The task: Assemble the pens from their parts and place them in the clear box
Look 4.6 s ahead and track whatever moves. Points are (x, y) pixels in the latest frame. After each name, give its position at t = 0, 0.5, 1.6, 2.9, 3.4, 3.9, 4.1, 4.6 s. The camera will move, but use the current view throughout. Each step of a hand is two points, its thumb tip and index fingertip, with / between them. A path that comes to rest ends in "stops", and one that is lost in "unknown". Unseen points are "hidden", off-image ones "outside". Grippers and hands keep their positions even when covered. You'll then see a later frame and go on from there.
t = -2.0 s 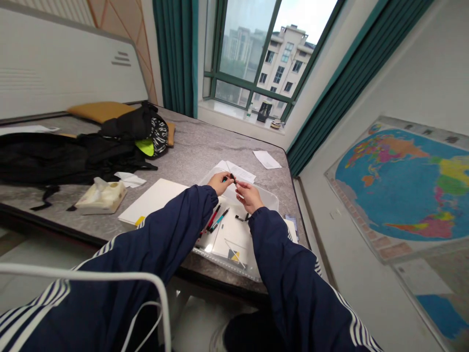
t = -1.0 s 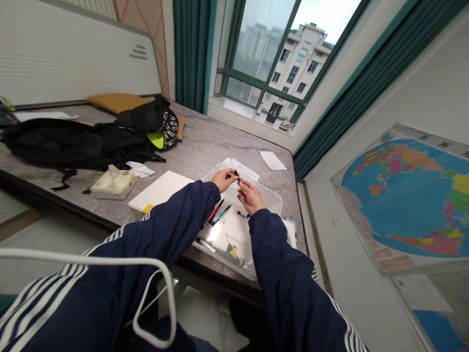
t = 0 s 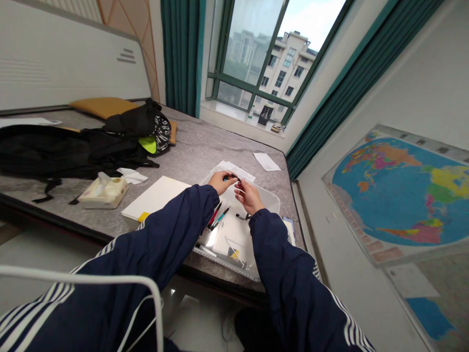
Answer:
dark red and black pen barrel: (234, 176) (232, 173) (231, 174) (234, 185) (233, 187) (231, 181) stops
left hand: (238, 179)/(237, 177) (238, 176)/(235, 176) (237, 177)/(234, 178) (236, 191)/(237, 189) (233, 191)/(234, 189) (233, 185)/(232, 183) stops
right hand: (242, 178)/(239, 183) (244, 175)/(239, 181) (245, 176)/(238, 185) (240, 178)/(237, 183) (239, 178)/(237, 181) (233, 215)/(234, 213) (238, 216)/(240, 211) (228, 226)/(231, 220)

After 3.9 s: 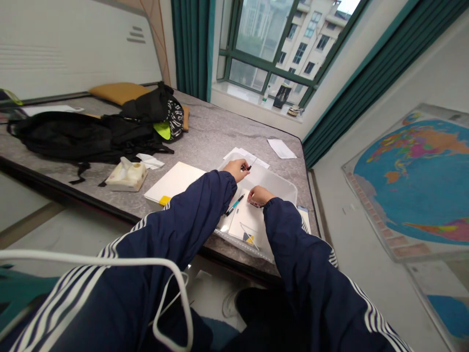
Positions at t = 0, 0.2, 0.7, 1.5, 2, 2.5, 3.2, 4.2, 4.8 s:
teal and black pen barrel: hidden hidden hidden hidden hidden (243, 163) (246, 166) (254, 160) (255, 161)
left hand: (248, 172)/(247, 170) (248, 173)/(248, 170) (250, 174)/(249, 170) (249, 169)/(248, 165) (249, 167)/(247, 163) (249, 169)/(248, 164) (249, 172)/(252, 162) (249, 166)/(247, 163) (256, 164)/(254, 162)
right hand: (248, 202)/(249, 201) (252, 204)/(255, 199) (243, 212)/(246, 207) (245, 207)/(254, 204) (245, 230)/(246, 222) (247, 189)/(246, 187) (251, 168)/(253, 164) (261, 162)/(264, 164) (251, 170)/(254, 171)

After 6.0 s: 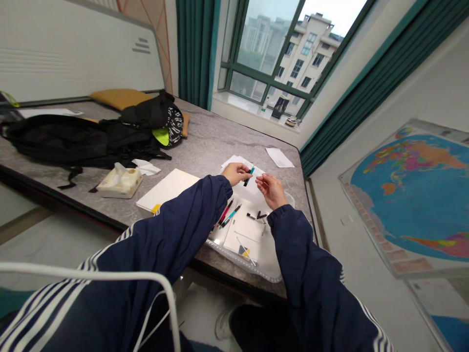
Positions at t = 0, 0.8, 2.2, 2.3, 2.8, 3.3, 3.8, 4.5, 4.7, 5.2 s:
thin pen refill: (262, 181) (255, 162) (259, 172) (259, 172) (259, 174) (259, 175) (259, 174) (259, 175) (257, 175) (260, 172)
left hand: (253, 177)/(249, 173) (256, 176)/(250, 171) (255, 185)/(251, 177) (255, 185)/(251, 178) (254, 187)/(252, 180) (253, 185)/(250, 180) stops
right hand: (263, 175)/(265, 175) (259, 173)/(255, 176) (261, 172)/(262, 173) (259, 173)/(261, 174) (260, 173)/(262, 174) (258, 174)/(260, 175) (260, 173)/(261, 175) (256, 177)/(256, 177) (255, 178)/(254, 177) (263, 176)/(261, 175)

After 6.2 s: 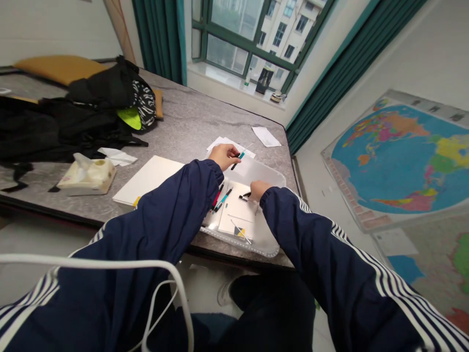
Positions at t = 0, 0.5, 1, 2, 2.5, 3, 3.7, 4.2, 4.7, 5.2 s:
teal and black pen barrel: (237, 161) (236, 162) (237, 162) (240, 170) (241, 170) (240, 166) (240, 168) stops
dark red and black pen barrel: (233, 154) (232, 155) (232, 156) (236, 161) (237, 162) (235, 158) (235, 160) (237, 164) stops
left hand: (241, 162)/(238, 156) (239, 163)/(236, 157) (240, 163)/(236, 157) (244, 172)/(239, 165) (245, 172)/(238, 165) (245, 168)/(237, 161) (246, 171)/(237, 162) (245, 173)/(241, 167) stops
right hand: (250, 200)/(252, 192) (243, 177)/(241, 176) (247, 171)/(247, 170) (240, 174)/(249, 172) (240, 173)/(244, 172) (246, 168)/(246, 167) (251, 165)/(247, 164) (248, 166)/(249, 165) (248, 165)/(249, 167) (249, 163)/(249, 162)

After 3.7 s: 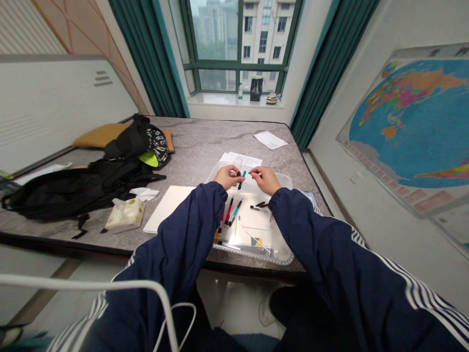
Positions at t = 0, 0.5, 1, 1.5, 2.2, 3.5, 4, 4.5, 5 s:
right hand: (253, 174)/(249, 174) (250, 175)/(251, 175) (248, 175)/(250, 176) (249, 173)/(250, 172) (250, 171)/(250, 170) (257, 205)/(255, 202) (255, 199)/(250, 196) (252, 176)/(247, 175) (249, 176)/(246, 173)

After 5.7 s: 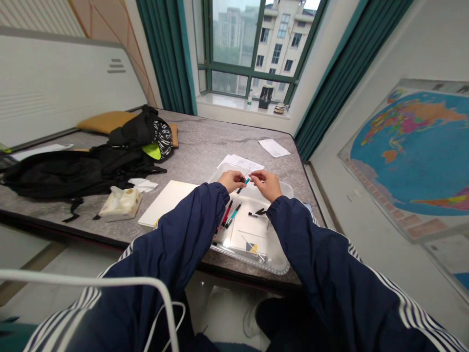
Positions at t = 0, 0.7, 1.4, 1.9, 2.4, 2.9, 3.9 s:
teal and black pen barrel: (243, 186) (244, 192) (243, 194) (238, 175) (238, 180) (242, 188) (242, 188)
dark red and black pen barrel: (240, 179) (244, 182) (253, 175) (252, 187) stops
left hand: (246, 187)/(245, 183) (248, 191)/(245, 181) (245, 195)/(245, 185) (237, 178)/(240, 175) (237, 183)/(240, 180) (241, 190)/(245, 188) (245, 192)/(246, 189)
right hand: (251, 177)/(250, 176) (246, 183)/(247, 184) (252, 175)/(252, 174) (250, 186)/(248, 182) (252, 192)/(247, 191) (249, 191)/(249, 189) (247, 187)/(249, 187)

